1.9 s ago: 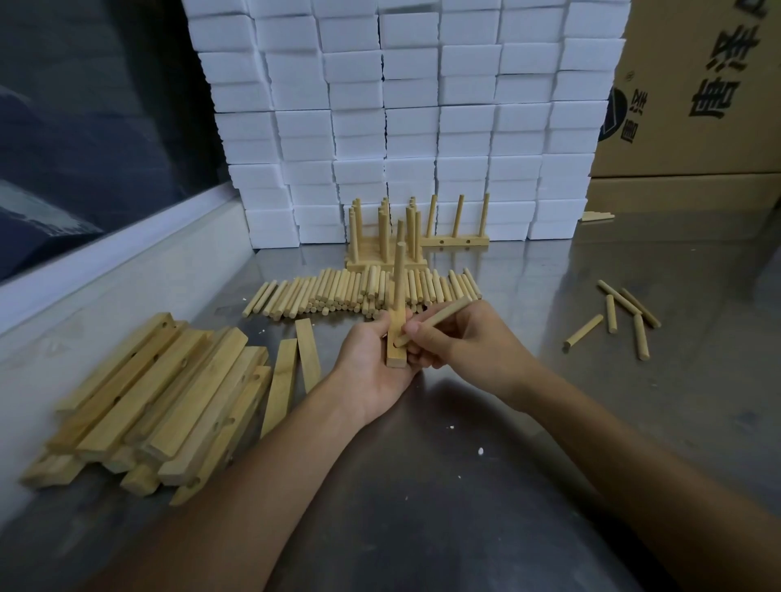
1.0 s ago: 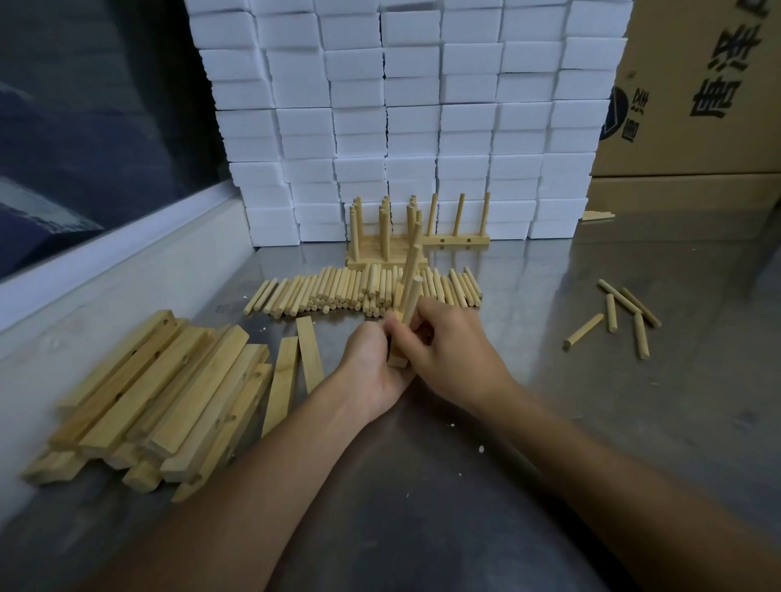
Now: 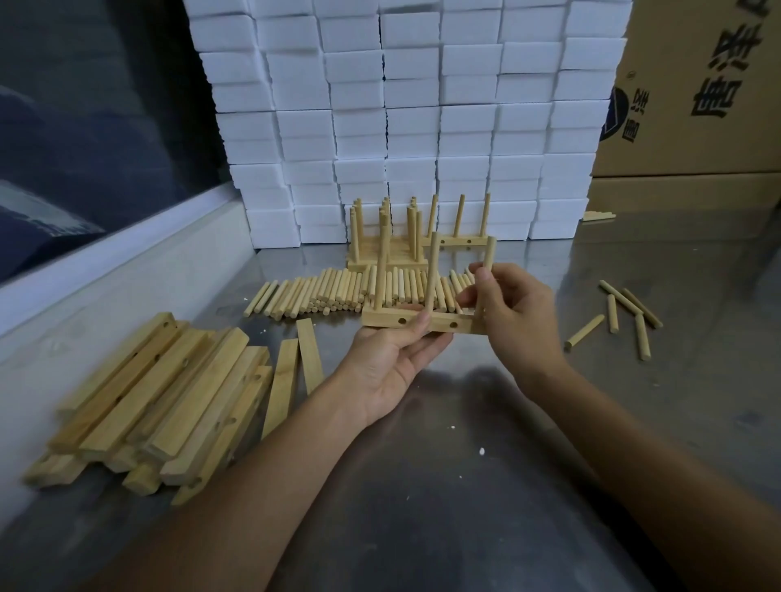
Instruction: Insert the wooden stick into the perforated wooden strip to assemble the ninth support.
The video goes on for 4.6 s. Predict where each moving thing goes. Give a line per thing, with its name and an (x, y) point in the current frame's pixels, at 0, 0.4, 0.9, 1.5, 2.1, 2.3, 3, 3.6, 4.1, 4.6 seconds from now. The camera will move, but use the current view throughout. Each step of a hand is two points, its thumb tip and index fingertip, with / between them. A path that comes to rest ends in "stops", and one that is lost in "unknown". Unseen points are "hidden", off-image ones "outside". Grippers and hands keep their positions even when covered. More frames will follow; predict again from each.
perforated wooden strip with two fitted pegs: (425, 321) (426, 322) (407, 316) (435, 306) (468, 273) (487, 263) (468, 255) (455, 249) stops
round wooden dowel: (486, 276) (486, 281) (462, 266) (488, 259) (525, 243) (532, 233) (503, 231) (489, 222) (487, 219) (484, 217)
left hand: (434, 317)/(435, 299) (430, 319)/(429, 303) (418, 311)/(419, 298) (387, 307)/(384, 299) (404, 313)/(402, 307) (409, 323)/(405, 324) (413, 310)/(400, 330) stops
right hand: (482, 267)/(467, 270) (480, 272)/(469, 283) (462, 291)/(455, 295) (480, 291)/(477, 289) (489, 277)/(490, 286) (500, 263)/(509, 281) (485, 254)/(502, 258) (479, 247)/(489, 243) (474, 251)/(481, 244) (472, 250)/(485, 244)

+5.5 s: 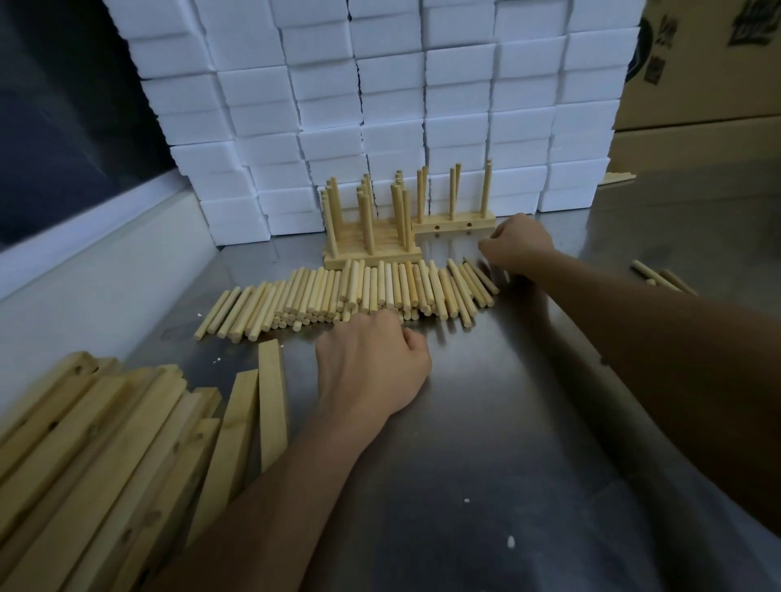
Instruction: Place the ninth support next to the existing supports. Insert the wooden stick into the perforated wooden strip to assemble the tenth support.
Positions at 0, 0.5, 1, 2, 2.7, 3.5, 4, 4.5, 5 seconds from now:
perforated wooden strip: (273, 404) (273, 404) (250, 401) (359, 389) (359, 356) (356, 346) (360, 340) (376, 345) (397, 357)
round wooden dowel: (660, 339) (660, 339) (660, 339) (660, 339) (660, 339) hidden hidden (476, 332) (470, 317)
round wooden dowel: (663, 306) (663, 306) (663, 306) (663, 306) (663, 306) (642, 301) (597, 284) (592, 303) (592, 303)
left hand: (404, 319)/(389, 348) (406, 321)/(397, 341) (337, 342)/(314, 335) (387, 319)/(379, 305) (372, 300)/(387, 297) (359, 300)/(379, 301) (365, 292)/(384, 301) (390, 302)/(399, 312) (417, 305)/(428, 337)
right hand: (486, 244)/(493, 256) (497, 273)/(512, 271) (496, 304)/(504, 300) (499, 303)/(500, 307) (498, 305)/(497, 306) (549, 313)/(557, 317) (558, 322)/(549, 276) (443, 308)/(453, 328) (456, 296)/(446, 279)

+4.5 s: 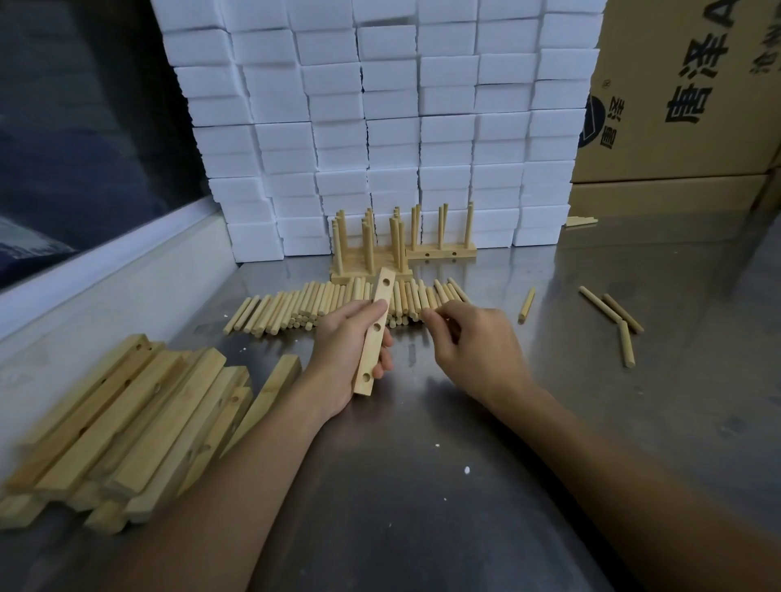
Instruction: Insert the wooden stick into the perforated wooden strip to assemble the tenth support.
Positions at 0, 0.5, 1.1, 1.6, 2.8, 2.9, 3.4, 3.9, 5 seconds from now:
perforated wooden strip: (375, 331) (390, 335) (400, 325) (402, 323) (405, 368) (406, 368) (402, 372) (381, 356) (370, 348)
round wooden dowel: (444, 317) (439, 303) (439, 304) (448, 306) (444, 291) (445, 291) (441, 299) (391, 276) (365, 268)
round wooden dowel: (527, 305) (527, 305) (527, 305) (527, 305) (527, 305) (527, 305) (527, 305) (527, 305) (506, 296)
left hand: (386, 305)/(392, 314) (406, 307)/(414, 329) (413, 319)/(399, 343) (412, 321)/(402, 345) (389, 295)/(416, 325) (388, 296)/(420, 322) (398, 305)/(428, 327) (371, 300)/(400, 321) (357, 300)/(389, 318)
right hand: (425, 310)/(433, 327) (435, 300)/(429, 288) (446, 312)/(441, 310) (442, 302)/(442, 300) (412, 283)/(412, 306) (411, 288)/(411, 307) (416, 300)/(416, 308) (419, 321)/(420, 322) (517, 323)/(520, 311)

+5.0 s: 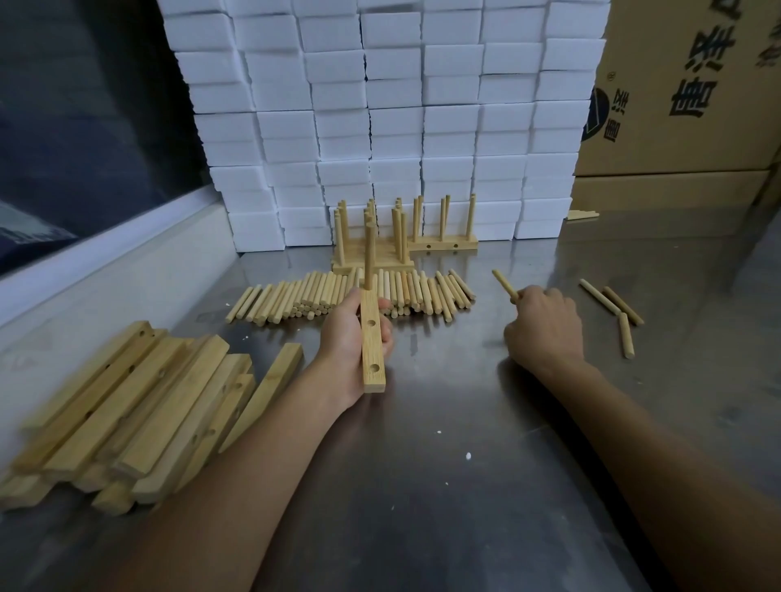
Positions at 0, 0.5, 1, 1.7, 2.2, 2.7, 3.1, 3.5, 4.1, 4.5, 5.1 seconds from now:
round wooden dowel: (369, 256) (369, 256) (369, 255) (370, 257) (369, 256) (369, 257) (369, 257) (372, 257) (377, 260) (381, 262) (384, 263)
round wooden dowel: (508, 287) (497, 293) (489, 296) (484, 276) (445, 285) (449, 282) (477, 265) (427, 298) (404, 297) (390, 295) (391, 291)
left hand: (360, 289)/(391, 308) (361, 289)/(391, 308) (359, 289)/(391, 308) (360, 289)/(392, 309) (359, 289)/(391, 308) (361, 289)/(391, 308) (360, 289)/(392, 307) (361, 288)/(395, 306) (359, 285)/(410, 301) (360, 285)/(413, 304) (361, 288)/(410, 312)
right hand: (518, 314)/(521, 303) (472, 267)/(491, 314) (465, 279)/(475, 314) (489, 275)/(486, 262) (472, 282)/(464, 266) (454, 288)/(465, 296) (487, 282)/(465, 281) (398, 302)/(398, 304) (380, 317)/(379, 316) (374, 318)/(387, 328) (373, 312)/(387, 328)

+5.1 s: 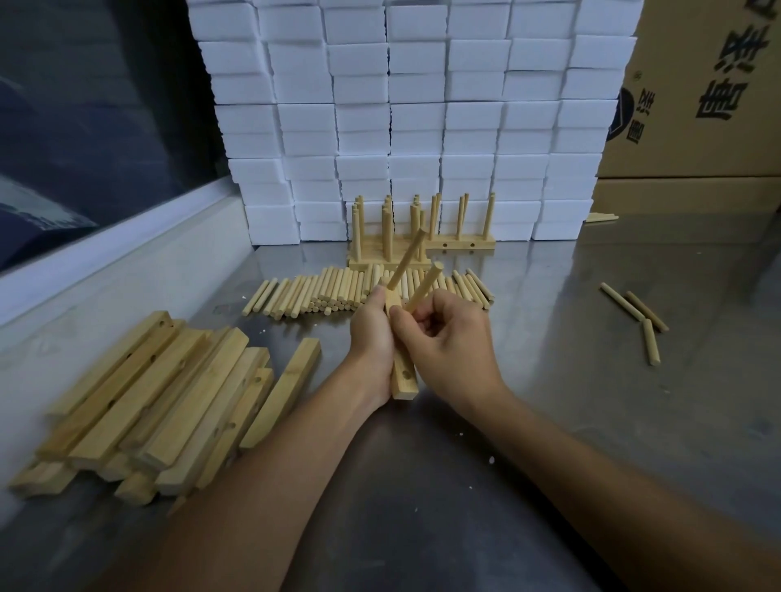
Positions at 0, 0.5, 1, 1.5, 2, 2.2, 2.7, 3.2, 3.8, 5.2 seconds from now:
perforated wooden strip: (399, 342) (400, 342) (400, 341) (388, 329) (410, 311) (410, 309) (408, 310) (407, 310) (406, 311) (414, 312)
round wooden dowel: (406, 260) (410, 261) (412, 260) (371, 253) (366, 256) (364, 254) (364, 255) (363, 255) (363, 255) (376, 259)
round wooden dowel: (421, 289) (423, 291) (425, 291) (383, 275) (410, 263) (409, 263) (408, 262) (408, 264) (407, 265) (424, 269)
round wooden dowel: (481, 286) (481, 286) (481, 286) (481, 286) (481, 286) (483, 283) (520, 263) (541, 301) (569, 285) (490, 284)
left hand: (382, 285)/(431, 311) (379, 287)/(429, 302) (383, 283)/(434, 304) (366, 287)/(397, 302) (365, 285)/(392, 293) (366, 287)/(391, 291) (368, 286)/(393, 292) (367, 286)/(390, 292) (366, 286)/(390, 292) (405, 303)/(403, 293)
right hand: (395, 309)/(409, 327) (400, 312)/(402, 318) (401, 312)/(403, 323) (496, 306)/(492, 310) (497, 273)/(512, 306) (489, 284)/(507, 307) (536, 277)/(537, 280) (562, 274)/(553, 275) (558, 297)/(550, 279) (478, 276)/(474, 282)

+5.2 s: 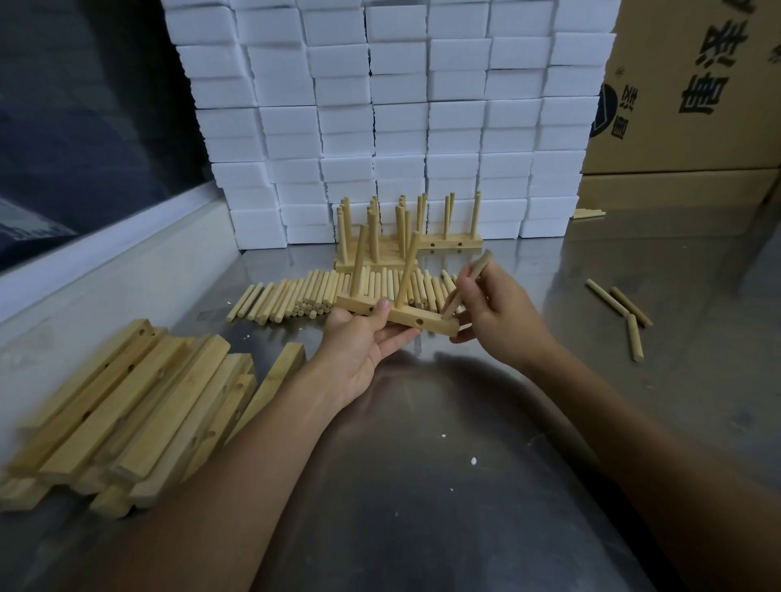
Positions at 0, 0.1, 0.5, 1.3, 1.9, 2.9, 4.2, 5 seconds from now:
perforated wooden strip: (398, 314) (398, 315) (398, 317) (399, 314) (401, 313) (436, 296) (461, 255) (444, 247)
round wooden dowel: (359, 261) (361, 261) (359, 263) (365, 261) (367, 259) (400, 249) (435, 224) (420, 219)
round wooden dowel: (408, 270) (410, 272) (408, 273) (410, 269) (412, 269) (446, 255) (466, 225) (447, 219)
round wooden dowel: (466, 284) (462, 286) (457, 286) (458, 280) (460, 278) (494, 259) (497, 229) (477, 220)
left hand: (388, 305)/(387, 295) (389, 307)/(388, 295) (388, 308)/(389, 294) (388, 301)/(392, 295) (395, 303)/(385, 290) (394, 299)/(363, 289) (382, 316)/(373, 326) (382, 316)/(373, 326)
right hand: (460, 276)/(456, 282) (451, 282)/(450, 287) (441, 287)/(454, 294) (446, 285)/(435, 293) (450, 282)/(440, 292) (474, 292)/(469, 290) (486, 253)/(500, 249) (464, 250)/(470, 248)

